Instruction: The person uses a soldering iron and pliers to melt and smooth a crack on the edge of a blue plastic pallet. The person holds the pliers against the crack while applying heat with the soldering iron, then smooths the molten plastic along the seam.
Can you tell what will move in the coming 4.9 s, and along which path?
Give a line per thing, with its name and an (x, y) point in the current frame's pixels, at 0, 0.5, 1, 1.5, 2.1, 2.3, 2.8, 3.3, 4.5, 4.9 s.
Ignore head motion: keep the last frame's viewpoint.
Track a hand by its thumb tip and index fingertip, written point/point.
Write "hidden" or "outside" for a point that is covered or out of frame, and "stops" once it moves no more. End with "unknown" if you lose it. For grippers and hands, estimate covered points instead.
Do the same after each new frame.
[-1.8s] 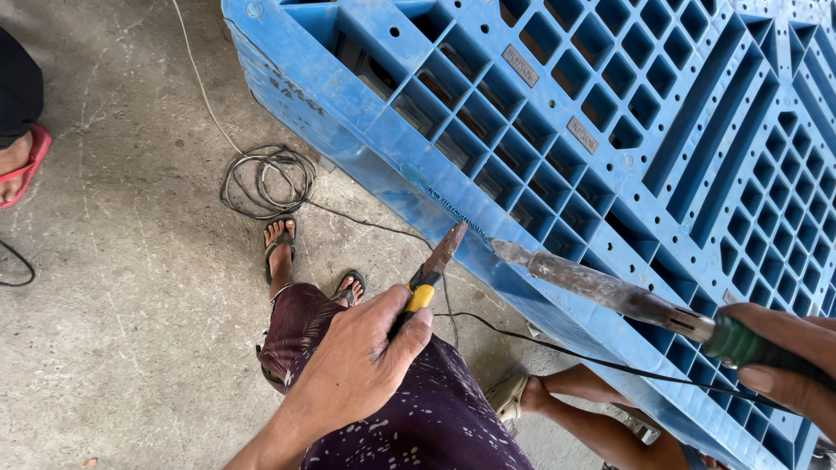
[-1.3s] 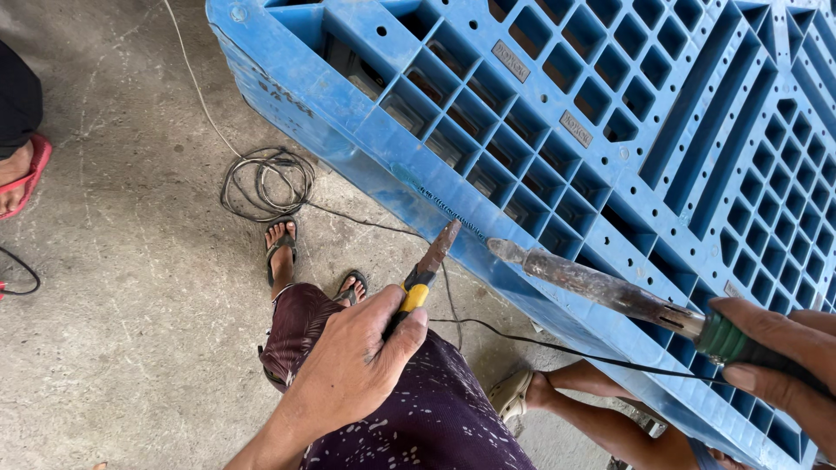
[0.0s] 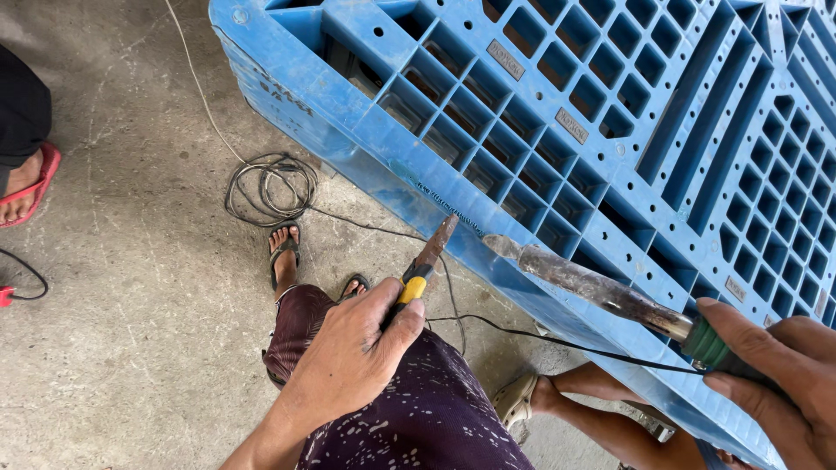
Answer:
yellow-handled needle-nose pliers: (418, 272) (418, 268) (418, 269) (419, 267) (419, 267) (421, 268) (420, 270) (409, 282) (413, 287) (413, 289)
green-handled soldering iron: (656, 316) (661, 313) (651, 310) (652, 308) (656, 304) (651, 308) (652, 308) (653, 304) (653, 296) (657, 292)
left hand: (420, 310)/(400, 324) (421, 307)/(398, 329) (423, 306)/(400, 324) (421, 304)/(401, 323) (421, 307)/(403, 322) (424, 308)/(403, 324) (427, 309)/(404, 325) (411, 318)/(392, 335) (414, 325)/(397, 342) (413, 324)/(395, 341)
right hand: (703, 382)/(705, 309) (710, 381)/(711, 310) (695, 374)/(695, 304) (691, 370)/(694, 303) (711, 354)/(702, 303) (706, 362)/(690, 300) (706, 359)/(696, 306) (709, 359)/(699, 304) (701, 344)/(692, 298) (710, 340)/(701, 292)

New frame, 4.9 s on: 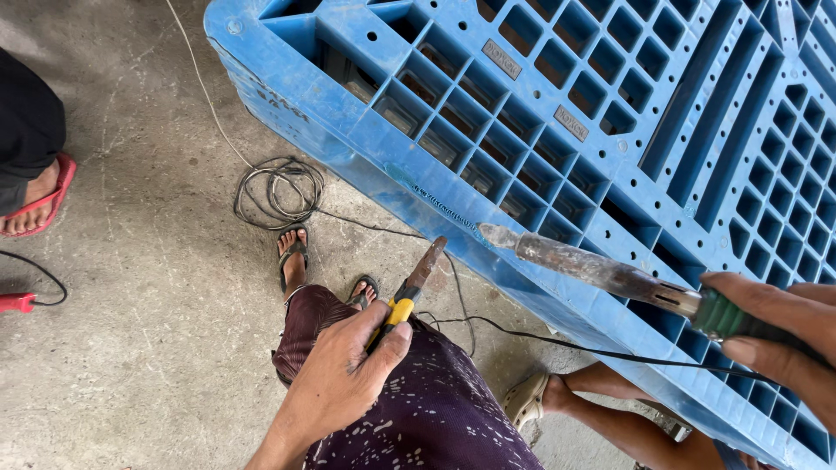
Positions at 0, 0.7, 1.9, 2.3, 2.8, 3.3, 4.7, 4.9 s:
yellow-handled needle-nose pliers: (408, 292) (407, 294) (415, 293) (406, 291) (389, 272) (342, 260) (382, 208) (374, 220)
green-handled soldering iron: (661, 294) (650, 305) (637, 307) (652, 322) (630, 397) (556, 431) (510, 452) (505, 454)
left hand: (407, 328)/(391, 345) (406, 329)/(390, 346) (416, 331)/(399, 345) (402, 324)/(389, 330) (380, 292)/(357, 298) (318, 262)/(296, 264) (362, 200)/(339, 216) (352, 211)/(319, 227)
right hand: (715, 344)/(707, 294) (701, 352)/(691, 299) (690, 360)/(681, 306) (688, 382)/(702, 318) (678, 469)/(691, 407) outside/(621, 465) outside outside

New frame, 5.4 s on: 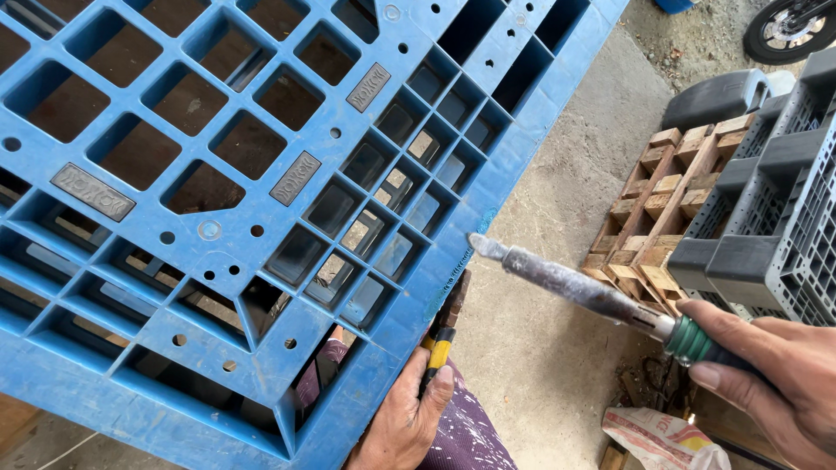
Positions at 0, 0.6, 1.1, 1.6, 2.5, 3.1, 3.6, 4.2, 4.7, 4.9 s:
left hand: (455, 370)/(442, 378) (455, 371)/(443, 354) (455, 374)/(442, 365) (455, 375)/(439, 350) (456, 379)/(441, 368) (460, 379)/(442, 364) (461, 376)/(443, 356) (456, 382)/(441, 373) stops
right hand: (692, 370)/(683, 303) (697, 373)/(685, 310) (690, 370)/(684, 311) (687, 374)/(686, 311) (686, 368)/(681, 304) (681, 375)/(675, 313) (681, 379)/(670, 316) (682, 379)/(675, 324) (677, 377)/(672, 321) (677, 383)/(668, 324)

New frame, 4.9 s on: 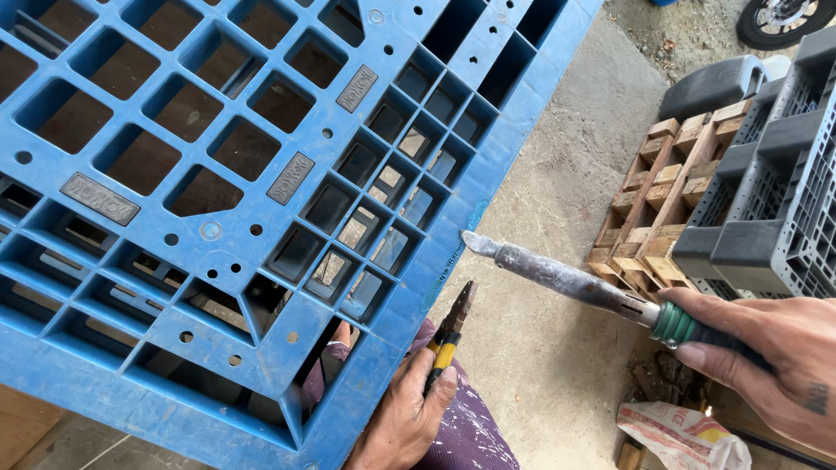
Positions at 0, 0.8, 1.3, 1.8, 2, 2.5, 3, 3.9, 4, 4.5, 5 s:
yellow-handled needle-nose pliers: (448, 338) (448, 335) (447, 331) (447, 331) (448, 329) (443, 329) (446, 327) (482, 309) (491, 293) (475, 406) outside
green-handled soldering iron: (628, 305) (641, 295) (632, 313) (637, 302) (637, 303) (634, 312) (640, 300) (648, 205) (638, 187) (429, 355) outside
left hand: (456, 369)/(441, 364) (456, 369)/(440, 364) (455, 367)/(440, 360) (461, 358)/(443, 342) (460, 360)/(439, 348) (457, 362)/(439, 353) (461, 357)/(441, 335) (498, 334)/(476, 339) (508, 321)/(492, 325) (562, 444)/(477, 364) outside/(440, 442)
right hand: (673, 355)/(662, 297) (680, 339)/(678, 279) (684, 364)/(665, 305) (678, 350)/(666, 286) (679, 352)/(666, 288) (683, 358)/(664, 286) (687, 347)/(673, 281) (659, 315)/(680, 252) (646, 289)/(654, 233) (539, 341)/(491, 314) (512, 416)/(509, 452)

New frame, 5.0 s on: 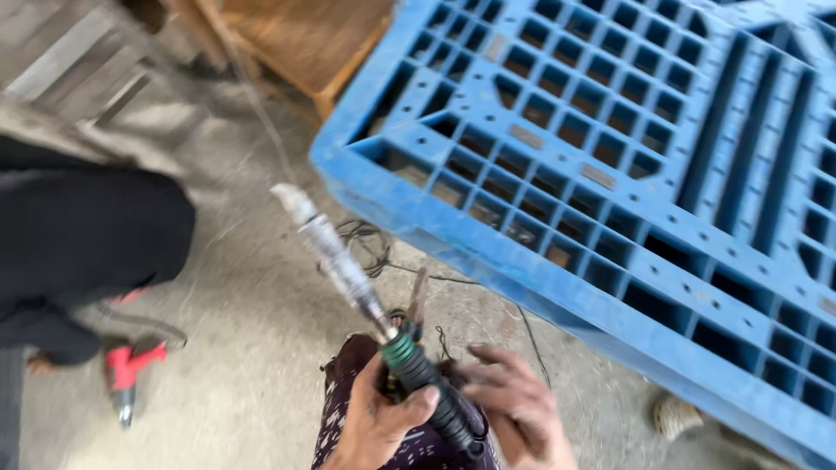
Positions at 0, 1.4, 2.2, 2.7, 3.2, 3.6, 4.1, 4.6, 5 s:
yellow-handled needle-nose pliers: (410, 326) (455, 323) (459, 342) (454, 346) (449, 343) (443, 333) (449, 313) stops
green-handled soldering iron: (376, 313) (619, 285) (637, 283) (631, 282) (624, 278) (626, 286) (647, 288) (654, 292) (658, 296)
left hand: (430, 395)/(426, 363) (464, 354)/(464, 365) (467, 369)/(469, 381) (464, 370)/(462, 382) (458, 368)/(459, 381) (448, 357)/(451, 367) (450, 338)/(441, 348) stops
right hand: (466, 410)/(469, 386) (774, 325)/(776, 308) (782, 319)/(767, 304) (788, 331)/(780, 319) (775, 330)/(776, 315) (789, 337)/(783, 323) (813, 342)/(802, 328) (825, 340)/(804, 326) (827, 338)/(806, 334)

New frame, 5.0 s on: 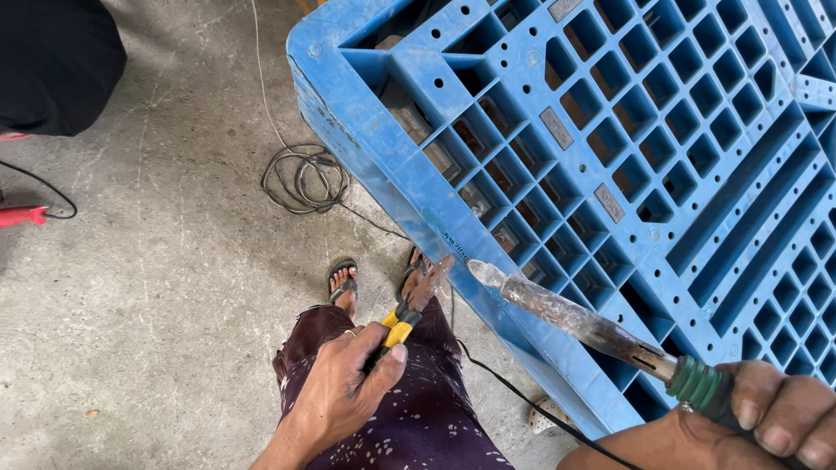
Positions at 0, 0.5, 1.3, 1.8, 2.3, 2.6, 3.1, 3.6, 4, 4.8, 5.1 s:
green-handled soldering iron: (643, 356) (643, 352) (653, 353) (645, 352) (653, 358) (644, 345) (641, 336) stops
right hand: (817, 467)/(791, 452) (823, 465)/(793, 447) (825, 469)/(797, 447) (832, 469)/(800, 448) outside/(801, 451) (831, 459)/(794, 439) (829, 451)/(798, 428) (826, 454)/(803, 432) (817, 455)/(799, 432) (815, 448)/(801, 430) (815, 448)/(802, 429)

